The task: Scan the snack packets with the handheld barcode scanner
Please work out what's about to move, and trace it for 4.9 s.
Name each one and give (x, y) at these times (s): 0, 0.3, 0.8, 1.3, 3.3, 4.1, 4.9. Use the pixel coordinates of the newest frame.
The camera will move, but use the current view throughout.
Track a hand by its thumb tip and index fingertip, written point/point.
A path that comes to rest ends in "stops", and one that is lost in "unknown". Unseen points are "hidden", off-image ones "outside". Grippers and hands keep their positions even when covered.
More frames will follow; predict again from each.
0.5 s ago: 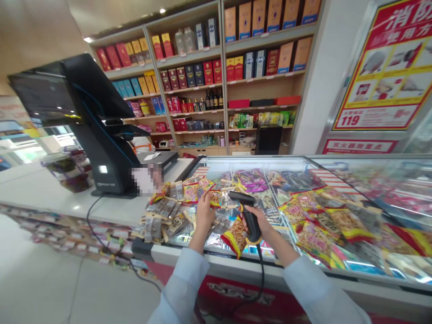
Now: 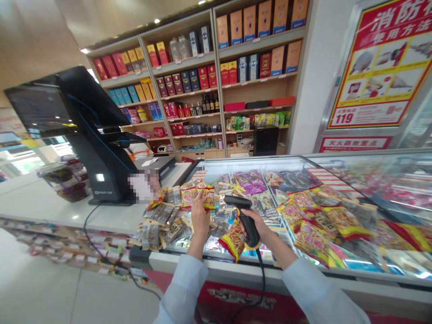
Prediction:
black handheld barcode scanner: (245, 220) (245, 221) (245, 221) (264, 220) (382, 249) (346, 246) (244, 218)
yellow and red snack packet: (198, 195) (197, 196) (197, 196) (204, 196) (308, 229) hidden hidden
left hand: (206, 209)/(207, 199) (206, 209)/(208, 199) (206, 209)/(207, 200) (208, 205)/(206, 197) (317, 240)/(305, 215) (267, 222)/(261, 208) (198, 195)/(190, 187)
right hand: (242, 210)/(240, 219) (242, 210)/(239, 219) (242, 210)/(240, 220) (260, 209)/(256, 216) (382, 234)/(365, 239) (350, 239)/(335, 234) (244, 207)/(237, 215)

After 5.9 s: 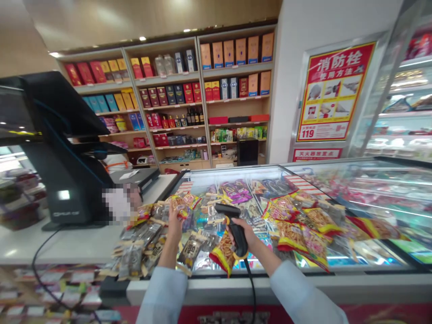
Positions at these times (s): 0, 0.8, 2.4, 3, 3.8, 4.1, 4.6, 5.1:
black handheld barcode scanner: (235, 228) (234, 229) (294, 224) (359, 226) (353, 238) (354, 238) (324, 225) (239, 225)
yellow and red snack packet: (181, 205) (187, 203) hidden (281, 208) (286, 216) (285, 218) hidden hidden
left hand: (178, 208)/(175, 199) (196, 211)/(179, 198) unknown
right hand: (233, 218)/(227, 227) (231, 218)/(227, 230) (293, 214)/(287, 222) (360, 219)/(346, 220) (353, 226)/(343, 234) (355, 226)/(346, 235) (326, 218)/(316, 224) (239, 218)/(233, 224)

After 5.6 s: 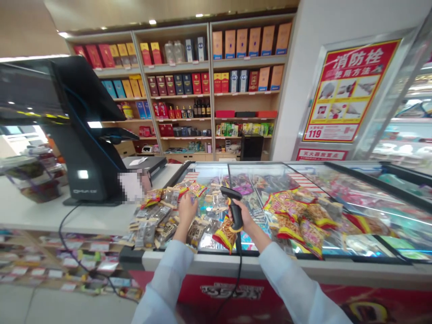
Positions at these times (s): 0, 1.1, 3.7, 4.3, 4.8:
clear packet of dark snacks: (190, 198) (192, 201) (196, 200) stops
left hand: (195, 199)/(194, 196) (187, 199)/(192, 196) (194, 190)/(199, 191) stops

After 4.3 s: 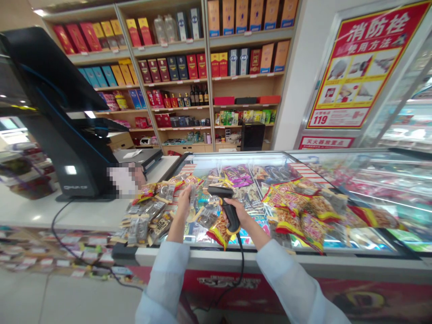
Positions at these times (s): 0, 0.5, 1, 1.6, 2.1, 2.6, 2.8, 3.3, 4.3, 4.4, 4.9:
black handheld barcode scanner: (227, 207) (227, 208) (247, 203) (344, 222) (344, 221) (346, 221) (345, 220) (320, 215) (235, 210) stops
clear packet of dark snacks: (192, 195) (192, 196) (198, 191) (281, 202) (285, 198) (284, 198) (284, 198) hidden hidden hidden hidden
clear packet of dark snacks: (207, 217) (207, 217) (207, 217) hidden hidden hidden hidden hidden (202, 216) (201, 217) (182, 202)
left hand: (191, 185)/(196, 186) (191, 185)/(196, 184) (199, 183)/(200, 180) (292, 202)/(284, 192) (298, 203)/(291, 191) (297, 203)/(291, 191) (295, 202)/(287, 189) (233, 195)/(229, 185) (208, 221)/(200, 205) (207, 221)/(201, 207) (186, 205)/(181, 203)
right hand: (225, 199)/(222, 208) (225, 199)/(222, 208) (246, 194)/(239, 201) (344, 212)/(328, 211) (346, 212)/(332, 214) (346, 212)/(335, 219) (347, 214)/(335, 219) (322, 208)/(311, 211) (233, 202)/(227, 208) (232, 202)/(226, 209) (232, 204)/(227, 212)

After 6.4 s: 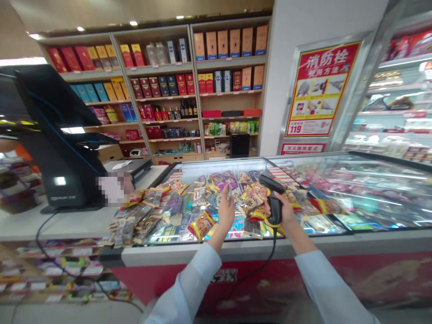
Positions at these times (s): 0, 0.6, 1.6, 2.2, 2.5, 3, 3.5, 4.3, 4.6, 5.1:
black handheld barcode scanner: (274, 198) (303, 205) (303, 204) (284, 197) (241, 194) (208, 206) (207, 206) (206, 208) stops
clear packet of dark snacks: (228, 193) (253, 206) (253, 200) hidden hidden hidden hidden hidden hidden hidden
clear packet of dark snacks: hidden hidden hidden hidden hidden (152, 202) (153, 203) (169, 198) stops
left hand: (232, 197)/(228, 185) (268, 210)/(262, 196) (262, 203)/(256, 192) (222, 186)/(221, 178) (175, 188)/(177, 182) (160, 201)/(151, 193) (163, 201)/(149, 193) (167, 200)/(162, 191) (166, 199)/(171, 196) (163, 198)/(165, 192)
right hand: (273, 193)/(268, 198) (302, 201)/(297, 202) (303, 200)/(296, 200) (283, 192)/(278, 194) (240, 190)/(237, 192) (206, 198)/(203, 202) (205, 199)/(201, 205) (203, 200)/(201, 209) stops

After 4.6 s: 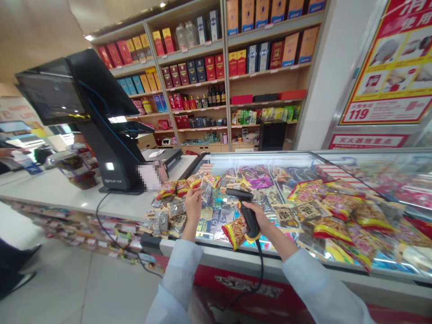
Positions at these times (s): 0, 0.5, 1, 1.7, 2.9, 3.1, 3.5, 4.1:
black handheld barcode scanner: (246, 212) (245, 213) (245, 213) (355, 209) outside outside outside (296, 223)
clear packet of dark snacks: (205, 193) (203, 191) (203, 193) (272, 203) (299, 214) (298, 216) (288, 217) hidden
left hand: (199, 193)/(203, 190) (196, 192)/(199, 186) (197, 192)/(200, 186) (263, 207)/(268, 204) (320, 228)/(310, 211) (319, 228)/(305, 209) (304, 224)/(299, 208) (237, 238)/(231, 218)
right hand: (243, 201)/(241, 211) (241, 203)/(241, 213) (242, 204)/(240, 213) (360, 202)/(344, 203) outside/(415, 233) outside/(415, 234) outside/(414, 234) (294, 214)/(286, 217)

